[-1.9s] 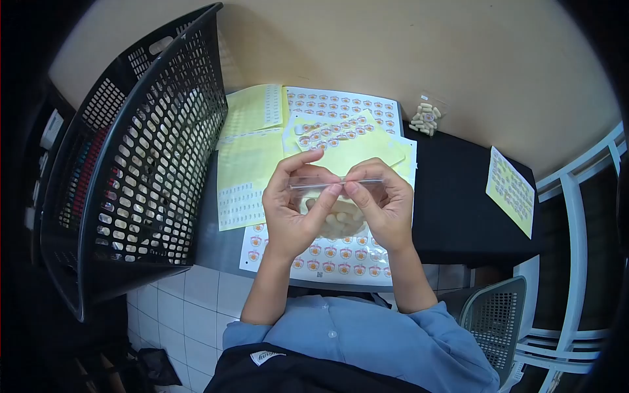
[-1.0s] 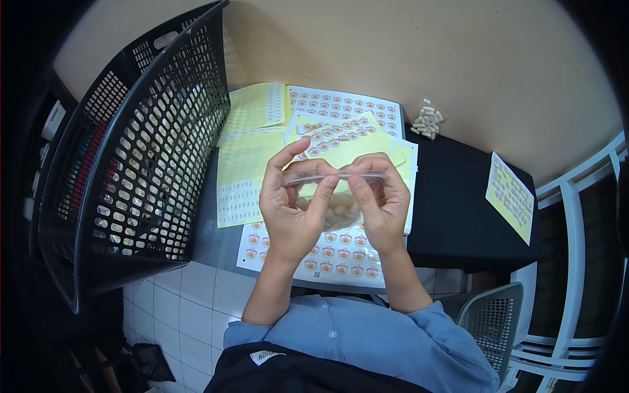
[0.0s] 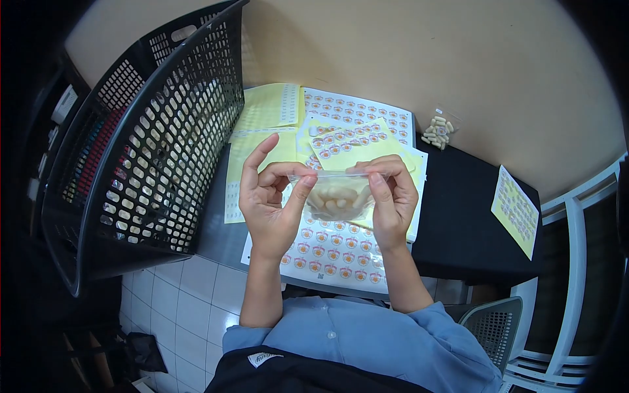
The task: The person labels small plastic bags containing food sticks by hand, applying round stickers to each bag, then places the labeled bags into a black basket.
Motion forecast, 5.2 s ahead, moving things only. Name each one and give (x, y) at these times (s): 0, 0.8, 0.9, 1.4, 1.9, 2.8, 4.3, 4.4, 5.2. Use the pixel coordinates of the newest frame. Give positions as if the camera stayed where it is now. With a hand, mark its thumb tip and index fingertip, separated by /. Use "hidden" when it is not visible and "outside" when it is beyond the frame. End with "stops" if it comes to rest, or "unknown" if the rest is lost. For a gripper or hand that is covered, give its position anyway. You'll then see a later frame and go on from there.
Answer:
clear zip bag of food sticks: (335, 197) (276, 234) (269, 246) (239, 246) (232, 227) (261, 198) (318, 201) (314, 202) (286, 207)
small white price label: hidden hidden hidden hidden hidden (279, 161) (309, 189) (311, 188) (320, 187)
left hand: (312, 175)/(274, 135) (270, 227)/(244, 198) (260, 238)/(235, 209) (220, 239)/(232, 223) (214, 219)/(232, 204) (257, 204)/(248, 186) (302, 190)/(309, 184) (289, 189)/(295, 184) (266, 178)/(278, 175)
right hand: (370, 177)/(370, 169) (286, 221)/(300, 219) (278, 234)/(293, 230) (251, 189)/(256, 169) (257, 186)/(259, 168) (287, 160)/(285, 161) (323, 188)/(339, 193) (343, 178)/(353, 184) (399, 124)/(394, 120)

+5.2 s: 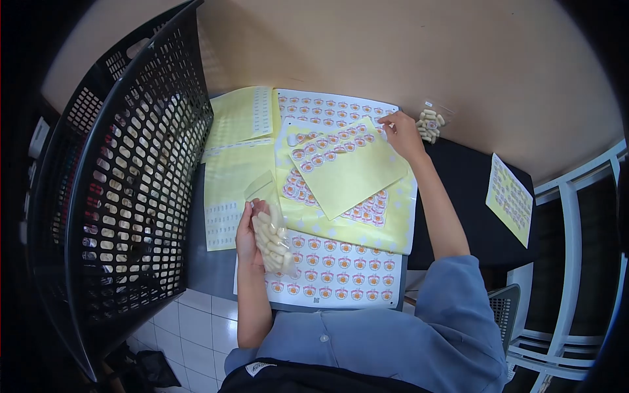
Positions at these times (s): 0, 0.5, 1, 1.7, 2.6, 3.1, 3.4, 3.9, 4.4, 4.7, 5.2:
clear zip bag of food sticks: (270, 233) (317, 252) (330, 239) (332, 239) (318, 198) (320, 197) (321, 196) (331, 196) (365, 205) (391, 211) (454, 143)
small white price label: (305, 219) (310, 213) (315, 203) (316, 205) (290, 177) (293, 179) (296, 177) (303, 175) (346, 184) (376, 190) (457, 123)
round pink and orange logo sticker: hidden hidden (378, 133) (396, 125) (331, 219) (331, 223) (329, 221) (342, 224) (380, 231) (408, 233) (453, 151)
left hand: (244, 204)/(258, 199) (304, 208)/(321, 213) (310, 200)/(325, 202) (307, 201)/(324, 202) (329, 235)/(310, 196) (328, 239)/(308, 197) (327, 239)/(309, 196) (338, 233)/(323, 196) (372, 238)/(356, 201) (402, 239)/(384, 204) (282, 266)/(249, 255)
right hand: (387, 126)/(381, 121) (371, 141)/(371, 137) (377, 132)/(378, 132) (394, 126)/(390, 127) (349, 229)/(346, 226) (339, 238)/(343, 230) (337, 237)/(339, 228) (348, 239)/(345, 215) (387, 241)/(385, 213) (416, 243)/(438, 202) (452, 159)/(456, 151)

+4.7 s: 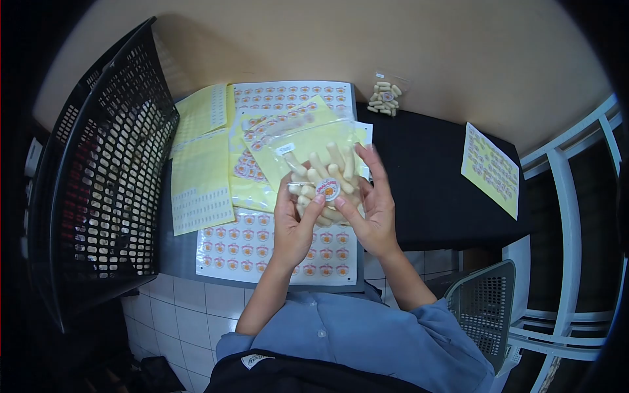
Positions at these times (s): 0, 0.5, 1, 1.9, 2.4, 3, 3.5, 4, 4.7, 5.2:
clear zip bag of food sticks: (322, 175) (411, 110) (387, 101) stops
clear zip bag of food sticks: hidden hidden hidden hidden hidden (98, 209) (52, 93) (201, 177) (247, 188) (256, 185)
small white price label: (285, 148) (409, 88) (379, 85) hidden hidden hidden hidden hidden hidden hidden
round pink and orange logo sticker: (328, 190) (408, 117) (385, 110) hidden hidden hidden hidden hidden hidden hidden
left hand: (322, 197)/(304, 164) (222, 236)/(191, 226) (202, 255)/(182, 252) (149, 300)/(157, 300) (139, 334)/(132, 335) (151, 326)/(144, 324) (178, 317)/(176, 288) (195, 160)/(182, 133) (247, 159)/(219, 130) (253, 159)/(220, 133)
right hand: (338, 200)/(356, 152) (407, 125)/(413, 117) (386, 117)/(398, 111) unknown

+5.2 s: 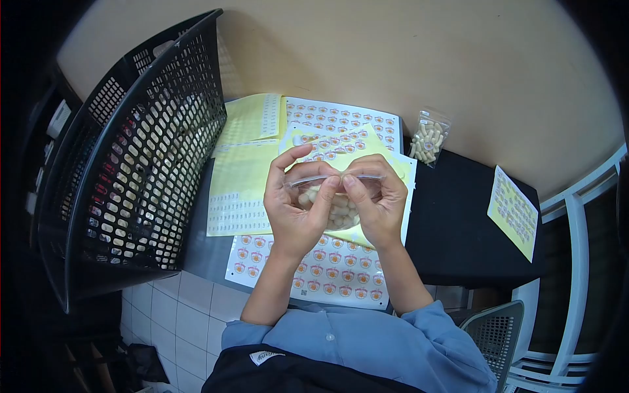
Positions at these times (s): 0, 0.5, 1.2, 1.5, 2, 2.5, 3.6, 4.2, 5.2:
clear zip bag of food sticks: (335, 204) (336, 208) (293, 197) (274, 190) (260, 194) (229, 182) (194, 214) (187, 253) (241, 266)
yellow sheet of small white price labels: (241, 192) (241, 192) (241, 192) (241, 192) (241, 192) (241, 192) (241, 192) (236, 190) (217, 198)
left hand: (335, 179)/(306, 146) (333, 180)/(293, 141) (266, 176)/(220, 134) (263, 174)/(223, 138) (258, 179)/(219, 140) (219, 177)/(217, 162) (194, 182)/(195, 188) (171, 215)/(181, 225) (202, 235)/(225, 205)
right hand: (345, 181)/(347, 175) (351, 183)/(352, 179) (329, 169)/(330, 163) (296, 176)/(297, 157) (277, 176)/(279, 172) (235, 160)/(234, 154) (236, 208)/(238, 185) (255, 213)/(274, 176) (272, 192)/(296, 139)

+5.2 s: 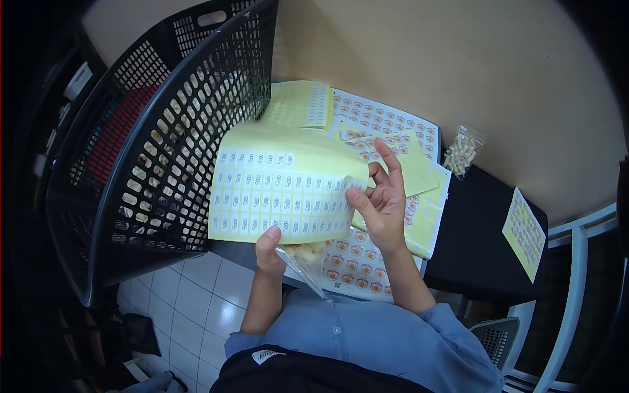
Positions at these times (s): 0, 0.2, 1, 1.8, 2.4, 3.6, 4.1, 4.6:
clear zip bag of food sticks: (307, 259) (306, 268) (308, 272) (249, 250) (254, 281) (384, 207) (374, 206) (376, 200)
yellow sheet of small white price labels: (285, 187) (286, 184) (303, 196) (275, 190) stops
small white price label: (290, 160) (297, 169) (333, 185) (324, 187) (300, 195) hidden (370, 177) (367, 176)
left hand: (271, 225)/(291, 195) (269, 242)/(297, 201) (289, 243)/(301, 202) (239, 207)/(253, 208) (226, 221)/(268, 257) (375, 189)/(381, 176) (361, 180)/(375, 172) (358, 180)/(374, 166)
right hand: (350, 190)/(376, 143) (355, 193)/(378, 149) (336, 196)/(343, 177) (332, 188)/(331, 185) (303, 198)/(301, 196) (394, 194)/(435, 166) (378, 182)/(381, 180) (374, 181)/(379, 179)

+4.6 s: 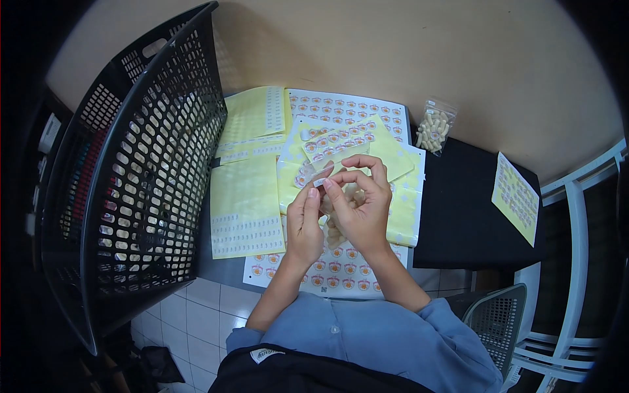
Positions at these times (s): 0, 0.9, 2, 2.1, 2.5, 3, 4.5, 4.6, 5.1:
clear zip bag of food sticks: (336, 204) (289, 203) (349, 201) (350, 201) (351, 203) (342, 184) (339, 175) (340, 176) (347, 179)
small white price label: (319, 182) (262, 175) (337, 172) (338, 172) (340, 173) (322, 153) (322, 146) (322, 145) (325, 150)
round pink and orange logo sticker: hidden hidden (372, 136) (372, 136) (375, 132) (363, 181) (348, 185) (347, 185) (353, 188)
left hand: (312, 188)/(328, 168) (253, 182)/(265, 174) (331, 170)/(345, 173) (331, 170)/(346, 172) (332, 171)/(348, 173) (316, 151)/(339, 152) (339, 186)/(336, 163) (346, 188)/(339, 165) (352, 196)/(339, 167)
right hand: (328, 186)/(334, 182) (391, 158)/(392, 156) (376, 134)/(376, 134) (376, 134)/(376, 134) (374, 132)/(377, 130) (366, 181)/(369, 176) (356, 184)/(360, 179) (356, 186)/(361, 180) (356, 181)/(377, 150)

